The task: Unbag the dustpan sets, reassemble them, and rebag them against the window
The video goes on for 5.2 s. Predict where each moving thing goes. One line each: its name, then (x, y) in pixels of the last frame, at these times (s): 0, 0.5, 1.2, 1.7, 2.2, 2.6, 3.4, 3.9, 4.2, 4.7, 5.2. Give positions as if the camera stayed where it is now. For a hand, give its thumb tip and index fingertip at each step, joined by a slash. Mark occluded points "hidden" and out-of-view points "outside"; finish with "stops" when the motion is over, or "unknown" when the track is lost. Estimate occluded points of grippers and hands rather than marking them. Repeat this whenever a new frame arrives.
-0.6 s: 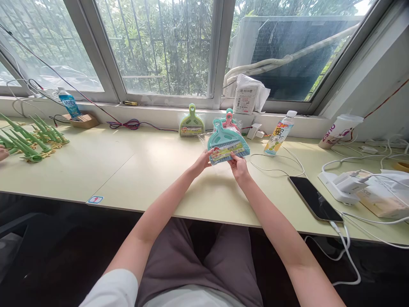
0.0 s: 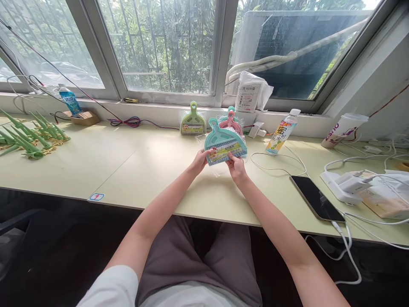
bagged teal dustpan and brush set: (224, 144) (210, 142) (215, 147) (217, 146) (216, 149) (220, 143) (217, 144) (206, 143) (187, 133) (193, 124) (193, 124)
left hand: (214, 150)/(215, 149) (204, 148)/(202, 142) (207, 156)/(209, 153) (210, 163)/(211, 156) (210, 164)/(209, 155) (211, 156)/(209, 148) (205, 153)/(204, 152) (192, 150)/(192, 149) (177, 143)/(175, 142) (183, 134)/(181, 131) (184, 131)/(178, 125)
right hand: (228, 152)/(231, 149) (236, 150)/(231, 151) stops

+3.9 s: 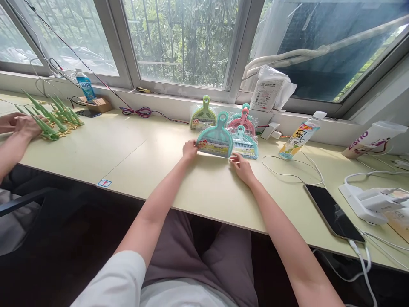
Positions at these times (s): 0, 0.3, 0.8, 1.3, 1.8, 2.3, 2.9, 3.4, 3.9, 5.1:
bagged teal dustpan and brush set: (215, 140) (197, 127) (203, 118) stops
teal dustpan: (243, 145) (243, 145) (243, 145) (243, 145) (235, 145) (225, 142) (235, 140) (238, 151) (235, 154) (247, 148)
small teal hand brush: (243, 142) (243, 142) (243, 142) (243, 142) (236, 140) (226, 137) (235, 136) (237, 147) (234, 150) (246, 145)
yellow label card: (243, 152) (243, 152) (243, 152) (243, 152) (234, 149) (228, 150) (239, 147) (245, 155) (244, 157) (255, 153)
clear plastic bag: (243, 144) (243, 144) (243, 144) (243, 144) (236, 142) (227, 139) (235, 139) (235, 148) (227, 149) (184, 139)
left hand: (201, 146)/(200, 144) (185, 137)/(184, 135) (192, 128)/(190, 125) (193, 125)/(188, 118) (222, 138)/(220, 136) (217, 149)/(218, 142) (228, 151)/(229, 142) (224, 145)/(230, 151) (217, 141)/(218, 145) (176, 132)/(172, 124)
right hand: (232, 162)/(230, 155) (229, 164)/(224, 162) (229, 163)/(222, 161) (247, 157)/(246, 147) (249, 160)/(246, 156) (251, 160)/(242, 154) (248, 152)/(245, 154) (249, 154)/(250, 152) (247, 154)/(247, 153) (258, 152)/(260, 151)

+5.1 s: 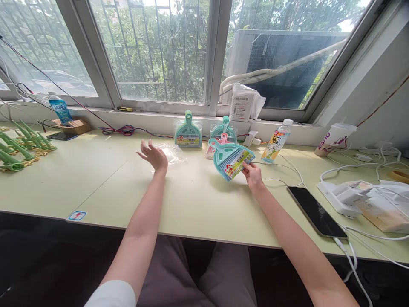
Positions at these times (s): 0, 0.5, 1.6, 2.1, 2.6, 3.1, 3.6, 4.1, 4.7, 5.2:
teal dustpan: (231, 159) (217, 165) (218, 182) (220, 180) (206, 176) (205, 176) (210, 176) (230, 189) stops
small teal hand brush: (229, 156) (215, 164) (216, 177) (221, 176) (250, 174) (239, 187) (240, 181) (231, 186) stops
yellow label card: (238, 164) (236, 169) (274, 175) stops
left hand: (160, 149)/(156, 142) (209, 157)/(210, 158) (213, 162)/(216, 168) (217, 161)/(221, 167) (195, 163)/(196, 165) (194, 161)/(194, 164) (196, 165)/(195, 169) (212, 176)/(216, 168) (207, 175)/(214, 168) (207, 174)/(212, 175)
right hand: (242, 162)/(243, 160) (239, 165)/(238, 166) (222, 164)/(222, 173) (227, 162)/(226, 171) (250, 159)/(247, 169) (234, 175)/(240, 178) (237, 170)/(240, 170) (224, 176)/(227, 176) (221, 179)/(225, 179) (221, 179)/(225, 179)

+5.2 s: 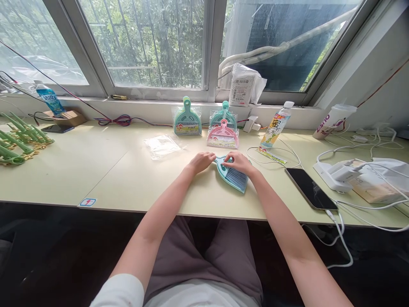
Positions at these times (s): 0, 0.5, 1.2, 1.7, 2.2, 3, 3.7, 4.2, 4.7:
teal dustpan: (231, 174) (230, 170) (221, 150) (204, 148) (206, 148) (215, 151) (219, 146) stops
small teal hand brush: (231, 172) (231, 169) (220, 148) (203, 146) (205, 146) (214, 149) (217, 143) stops
yellow label card: (273, 157) (273, 157) (273, 157) (264, 156) (255, 154) (230, 148) (223, 153) stops
left hand: (208, 159)/(212, 161) (210, 154)/(217, 154) (214, 149)/(212, 145) (197, 146)/(194, 145) (199, 147)/(196, 147) (211, 149)/(208, 147) (214, 147)/(209, 145) (213, 152)/(209, 145) (211, 152)/(207, 143)
right hand: (222, 164)/(225, 164) (221, 161)/(224, 161) (250, 151)/(256, 143) (253, 154)/(257, 152) (245, 154)/(249, 149) (234, 145)/(234, 137) (211, 160)/(213, 143) (213, 159)/(214, 143) (230, 147)/(233, 144)

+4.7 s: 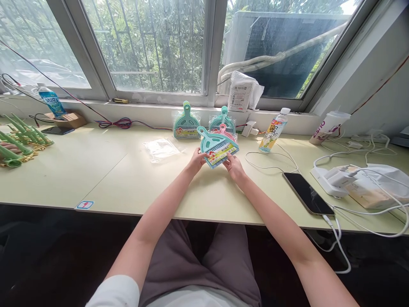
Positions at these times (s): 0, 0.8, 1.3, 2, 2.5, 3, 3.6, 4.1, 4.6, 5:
teal dustpan: (217, 147) (219, 148) (218, 152) (213, 158) (214, 155) (215, 153) (218, 148) (220, 146) (222, 143) (223, 143)
small teal hand brush: (215, 143) (216, 146) (215, 148) (210, 156) (210, 153) (212, 150) (215, 145) (218, 143) (220, 140) (221, 139)
yellow label card: (221, 154) (225, 153) (224, 155) (220, 158) (220, 156) (222, 155) (223, 152) (225, 151) (227, 150) (228, 150)
clear plastic bag: (162, 150) (161, 151) (178, 154) (180, 148) (188, 140) (188, 142) (194, 128) (202, 132) (209, 130) (211, 129)
left hand: (209, 155)/(206, 147) (180, 155)/(182, 152) (188, 156)/(187, 152) (181, 153)/(185, 147) (195, 152)/(199, 143) (192, 154)/(198, 139) (185, 137)/(165, 133) (210, 148)/(212, 143) (218, 155)/(216, 144) (219, 156)/(212, 139)
right hand: (229, 151)/(231, 148) (226, 153)/(228, 151) (224, 155)/(226, 152) (221, 159)/(222, 157) (221, 157)/(223, 154) (222, 156)/(224, 153) (224, 153)/(227, 151) (227, 152)/(227, 150) (228, 151)/(230, 149) (227, 152)/(231, 150)

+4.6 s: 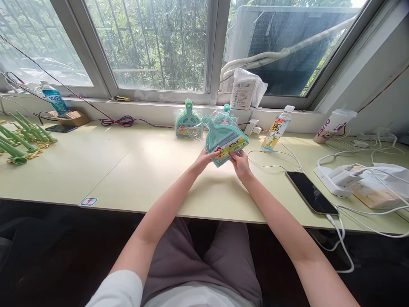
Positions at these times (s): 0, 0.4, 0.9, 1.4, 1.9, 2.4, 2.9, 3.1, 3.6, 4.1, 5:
teal dustpan: (225, 142) (226, 141) (228, 142) (227, 143) (225, 143) (228, 142) (212, 150) (212, 150) (209, 154) (209, 154) (211, 151)
small teal hand brush: (222, 138) (223, 138) (225, 139) (224, 139) (222, 139) (225, 138) (208, 146) (208, 146) stops
clear plastic bag: (212, 128) (214, 128) (216, 130) (215, 131) (212, 133) (213, 132) (205, 139) (204, 140) (202, 142) (202, 143) (203, 139)
left hand: (220, 153)/(218, 143) (222, 155)/(214, 138) (216, 154)/(224, 150) (224, 158)/(228, 157) (223, 157)/(230, 152) (222, 156)/(228, 153) (217, 156)/(223, 147) (219, 157)/(226, 149) (220, 156)/(225, 145) (222, 155)/(228, 143) (222, 155)/(226, 141)
right hand: (230, 150)/(232, 148) (230, 151)/(233, 148) (231, 151)/(235, 149) (229, 151)/(234, 149) (228, 152)/(233, 149) (230, 151)/(234, 149) (221, 157)/(222, 152) stops

